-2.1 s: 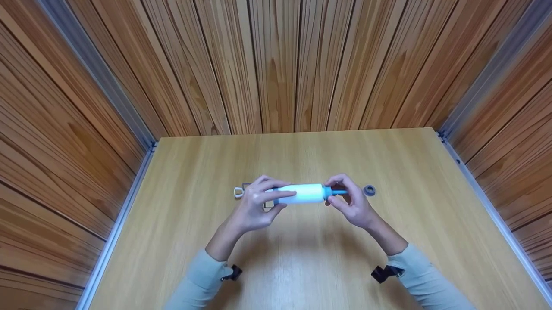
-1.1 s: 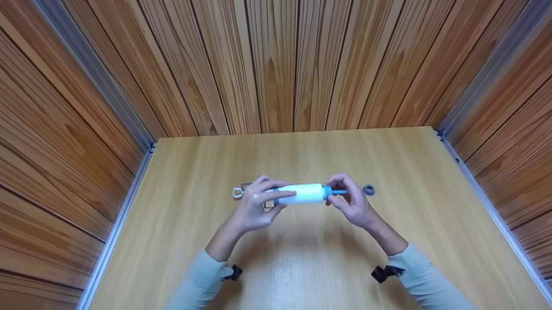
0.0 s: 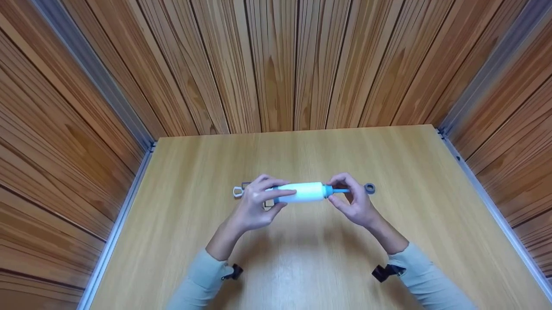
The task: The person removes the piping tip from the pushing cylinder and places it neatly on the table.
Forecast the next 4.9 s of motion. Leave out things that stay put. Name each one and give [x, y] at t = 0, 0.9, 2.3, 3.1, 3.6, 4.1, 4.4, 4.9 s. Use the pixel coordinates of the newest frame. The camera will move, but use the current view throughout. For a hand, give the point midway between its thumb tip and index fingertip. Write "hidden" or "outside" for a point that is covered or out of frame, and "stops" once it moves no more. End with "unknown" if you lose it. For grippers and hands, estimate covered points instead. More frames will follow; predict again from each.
white piping cylinder with blue collar: [291, 193] [281, 190] [271, 199] [267, 208] [266, 213] stops
left hand: [295, 199] [286, 197] [272, 204] [267, 212] stops

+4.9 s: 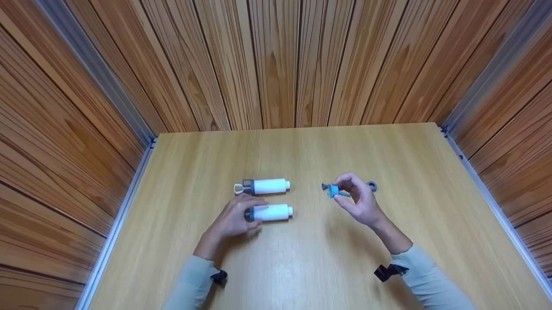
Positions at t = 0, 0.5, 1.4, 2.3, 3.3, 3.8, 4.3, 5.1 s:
blue piping tip: [342, 194] [342, 194] [335, 198] [325, 195] [318, 198] [318, 198] [312, 194] [311, 195]
blue screw ring: [333, 191] [333, 192] [327, 195] [316, 193] [309, 195] [308, 195] [304, 193] [304, 193]
left hand: [269, 213] [271, 211] [279, 198] [300, 194] [311, 195] [311, 195] [305, 193] [306, 194]
right hand: [338, 191] [339, 192] [332, 196] [323, 195] [315, 196] [315, 196] [320, 195] [320, 198]

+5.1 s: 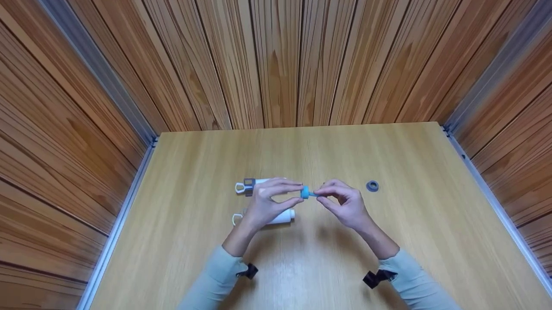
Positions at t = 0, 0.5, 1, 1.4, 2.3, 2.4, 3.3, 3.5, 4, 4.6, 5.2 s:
blue piping tip: [312, 194] [311, 197] [306, 196] [305, 194] [312, 195] [312, 195] [311, 194] [311, 194] [315, 193] [317, 191] [330, 185]
blue screw ring: [305, 192] [308, 196] [308, 196] [309, 193] [314, 193] [314, 193] [317, 192] [318, 192] [328, 191] [342, 190] [365, 185]
left hand: [307, 193] [310, 196] [310, 196] [310, 194] [315, 195] [315, 195] [311, 195] [311, 195] [310, 194] [312, 192] [325, 187]
right hand: [321, 198] [319, 200] [319, 200] [319, 196] [320, 196] [320, 196] [323, 194] [324, 194] [333, 193] [348, 192] [371, 188]

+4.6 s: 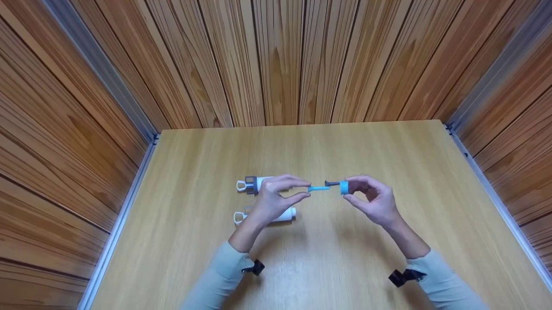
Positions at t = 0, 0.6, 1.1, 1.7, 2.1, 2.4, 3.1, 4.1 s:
blue piping tip: [318, 189] [332, 183] [337, 185] [343, 194] [340, 196] [338, 201] [338, 207] [337, 208]
blue screw ring: [344, 188] [367, 183] [370, 187] [372, 193] [374, 198] [376, 200] [376, 205] [377, 207]
left hand: [313, 190] [327, 186] [334, 186] [340, 193] [337, 197] [337, 201] [336, 207] [334, 205]
right hand: [350, 190] [373, 186] [377, 190] [378, 195] [380, 199] [381, 201] stops

